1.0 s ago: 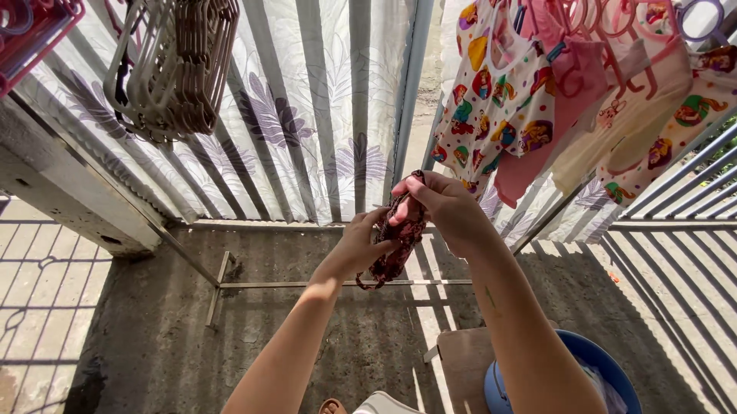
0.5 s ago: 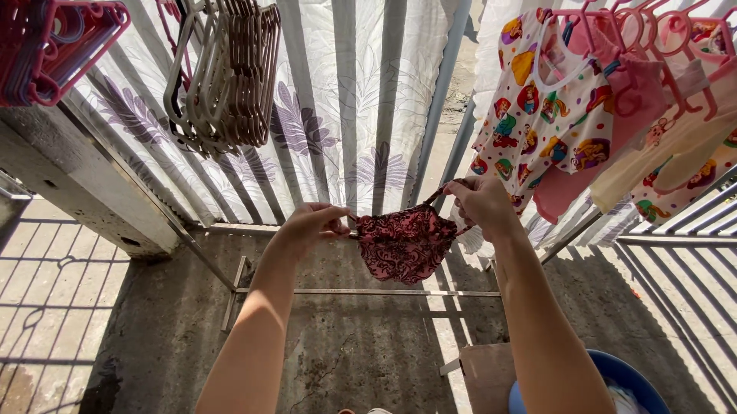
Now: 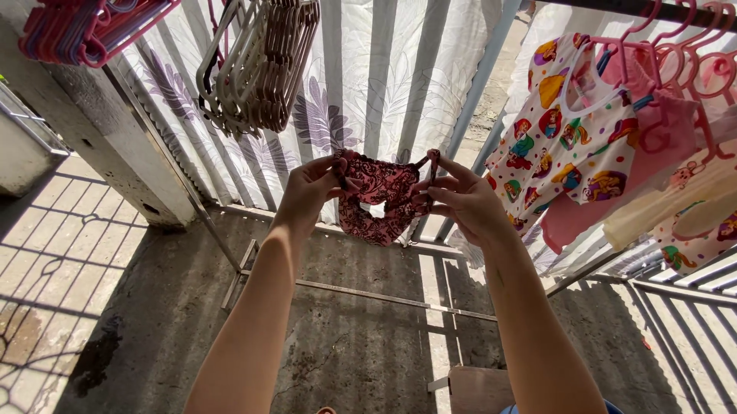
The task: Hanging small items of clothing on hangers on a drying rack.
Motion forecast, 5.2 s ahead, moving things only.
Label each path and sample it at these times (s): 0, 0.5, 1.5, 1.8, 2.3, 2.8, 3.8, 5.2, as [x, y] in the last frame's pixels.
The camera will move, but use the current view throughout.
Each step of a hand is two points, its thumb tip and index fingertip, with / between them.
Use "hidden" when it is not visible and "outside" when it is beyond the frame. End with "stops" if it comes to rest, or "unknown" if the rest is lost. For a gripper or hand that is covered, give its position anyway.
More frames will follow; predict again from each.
dark red patterned strappy top: [379, 195] [373, 234] [218, 228] [207, 192] [186, 196] [201, 202] [425, 244] [459, 253]
pink plastic hanger: [124, 25] [124, 25] [124, 25] [124, 25] [127, 13] [146, 14] [437, 184] [498, 214]
left hand: [344, 170]/[348, 155] [328, 174]/[349, 162] [205, 147]/[208, 147] [173, 119]/[173, 117] [163, 134]/[167, 130] [188, 142]/[191, 141] [457, 202]/[455, 198] [413, 182]/[417, 183]
right hand: [434, 186]/[430, 156] [426, 174]/[407, 164] [177, 76]/[170, 60] [136, 48]/[158, 53] [112, 34]/[131, 40] [146, 35]/[157, 26] [473, 199]/[459, 208] [564, 208]/[536, 208]

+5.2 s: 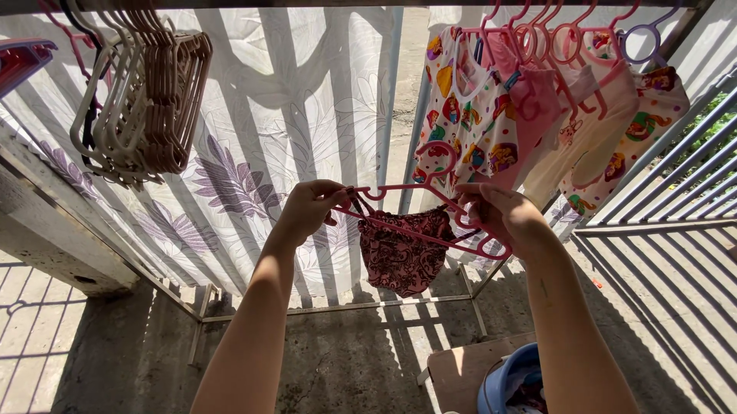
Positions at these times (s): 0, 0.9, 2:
dark red patterned strappy top: [404, 251] [400, 246] [418, 165]
pink plastic hanger: [424, 207] [397, 180] [448, 75]
left hand: [345, 193]/[350, 192] [317, 182]/[324, 180] [391, 111]/[365, 84]
right hand: [485, 186]/[463, 191] [472, 197]/[459, 178] [486, 118]/[484, 119]

